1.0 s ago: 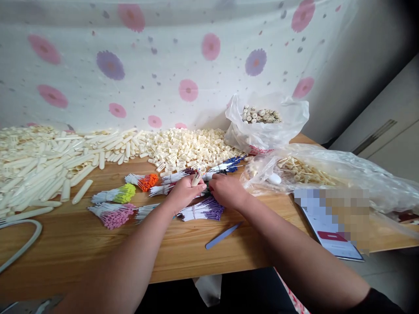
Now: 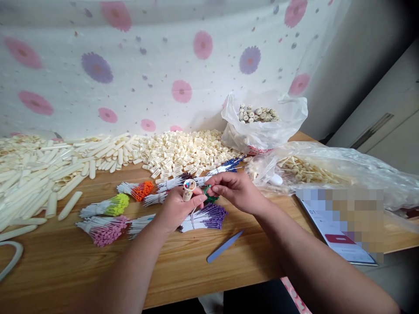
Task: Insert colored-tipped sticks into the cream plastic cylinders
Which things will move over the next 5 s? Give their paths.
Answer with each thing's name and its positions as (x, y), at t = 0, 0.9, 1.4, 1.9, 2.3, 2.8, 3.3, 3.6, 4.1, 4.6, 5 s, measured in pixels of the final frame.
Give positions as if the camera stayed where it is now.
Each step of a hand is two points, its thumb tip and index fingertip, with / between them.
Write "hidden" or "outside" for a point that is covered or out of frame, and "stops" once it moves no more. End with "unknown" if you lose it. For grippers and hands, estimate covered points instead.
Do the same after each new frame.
cream slotted plastic cylinder: (189, 189) (189, 195) (194, 201) (202, 194) (202, 191) (192, 178) (209, 197) (213, 199) (207, 190) (194, 183) (189, 184)
green-tipped stick: (204, 189) (235, 200) (213, 203) (210, 193) (212, 190) hidden hidden hidden hidden hidden hidden
black-tipped stick: hidden hidden hidden hidden hidden hidden hidden hidden (230, 169) (215, 179) (205, 182)
left hand: (206, 196)/(203, 206) (203, 190)/(203, 190) (210, 195)/(208, 199) (205, 200)/(207, 187) (205, 195)/(202, 187) (195, 183)/(193, 185) (205, 197)/(207, 197) (209, 200)/(211, 197) (205, 191)/(205, 192) (206, 190)/(204, 197) (205, 190)/(204, 196)
right hand: (211, 189)/(208, 191) (253, 212)/(250, 208) (223, 216)/(212, 221) (216, 194)/(214, 196) (215, 190)/(213, 195) (226, 170)/(220, 169) (221, 181)/(219, 182) (218, 178)/(218, 181) (239, 167)/(236, 170) (219, 181)/(212, 168) (211, 184)/(208, 183)

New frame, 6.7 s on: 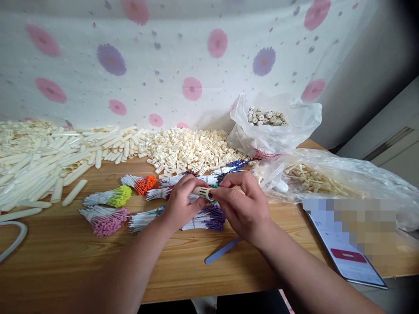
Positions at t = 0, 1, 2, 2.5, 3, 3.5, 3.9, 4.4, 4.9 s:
cream slotted plastic cylinder: (204, 192) (203, 181) (186, 175) (189, 181) (169, 170) (191, 193) (195, 193) (197, 193) (198, 194)
black-tipped stick: (212, 194) (211, 181) hidden hidden hidden hidden hidden hidden hidden
blue-tipped stick: hidden hidden (230, 164) (203, 188) (195, 192) (246, 197) (226, 213) (220, 208) (219, 206)
left hand: (211, 196)/(208, 190) (203, 186)/(201, 178) (195, 179)/(196, 180) (205, 184)/(201, 185) (193, 175)/(190, 178) (202, 186)/(202, 191) (205, 189)/(205, 192) stops
right hand: (219, 195)/(212, 195) (218, 185)/(209, 187) (237, 166)/(234, 168) (199, 196)/(205, 194) (202, 204)/(194, 201) (268, 210)/(270, 203) (239, 232)/(230, 232) (230, 221)/(223, 225) (228, 218)/(226, 219)

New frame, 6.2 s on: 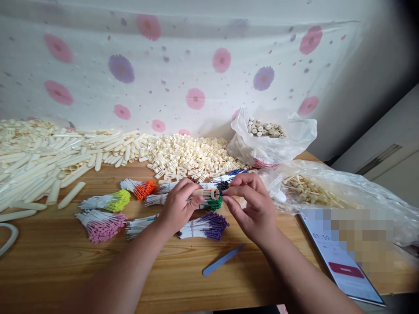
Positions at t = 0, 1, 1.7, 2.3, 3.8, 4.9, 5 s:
cream slotted plastic cylinder: (206, 194) (201, 188) (195, 182) (188, 190) (193, 192) (179, 190) (181, 188)
left hand: (204, 198)/(204, 193) (201, 191)/(197, 186) (196, 188)/(197, 190) (202, 192)/(192, 201) (203, 195)/(194, 201) (202, 193)/(201, 187) (202, 192)/(201, 190)
right hand: (227, 198)/(225, 197) (218, 194)/(210, 190) (239, 176)/(232, 173) (293, 183)/(294, 189) (281, 187)/(281, 181) (204, 190)/(205, 188) (211, 183)/(209, 180)

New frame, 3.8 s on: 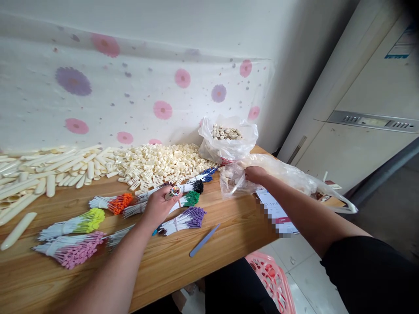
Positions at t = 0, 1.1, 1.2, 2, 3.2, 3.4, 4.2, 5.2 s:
cream slotted plastic cylinder: (172, 193) (159, 193) (160, 190) (165, 192) (165, 190) (168, 191) (170, 191) (172, 191)
left hand: (181, 193)/(174, 201) (180, 191)/(179, 187) (180, 190)/(179, 189) (184, 196)/(181, 201) (183, 194)/(181, 200) stops
right hand: (243, 177)/(243, 172) (181, 188)/(182, 187) (187, 181)/(184, 180) (183, 195)/(187, 191) (184, 195)/(184, 196) (184, 194)/(187, 197) (182, 193)/(187, 198) (184, 189)/(189, 195)

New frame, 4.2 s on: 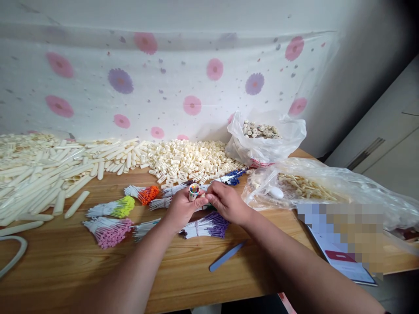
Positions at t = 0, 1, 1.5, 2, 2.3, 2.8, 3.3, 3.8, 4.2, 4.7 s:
cream slotted plastic cylinder: (194, 191) (195, 191) (201, 198) (200, 198) (204, 205) (198, 198) (194, 197) (193, 193) (199, 192) (200, 195)
cream plastic plunger cap: (205, 194) (207, 191) (207, 193) (206, 196) (206, 197) (206, 189) (205, 193) (207, 187) (220, 190) (210, 195)
left hand: (210, 198)/(205, 201) (207, 195)/(203, 200) (208, 203)/(200, 211) (207, 200)/(199, 204) (203, 201)/(198, 206) (206, 199)/(198, 204) (205, 197)/(198, 202) (204, 195)/(202, 196) stops
right hand: (206, 195)/(211, 201) (209, 191)/(213, 198) (208, 194)/(213, 201) (209, 194)/(210, 197) (208, 191)/(213, 198) (209, 192)/(211, 197) (210, 192)/(209, 196) (215, 187)/(216, 190) (231, 195)/(230, 195) (215, 200)/(212, 200)

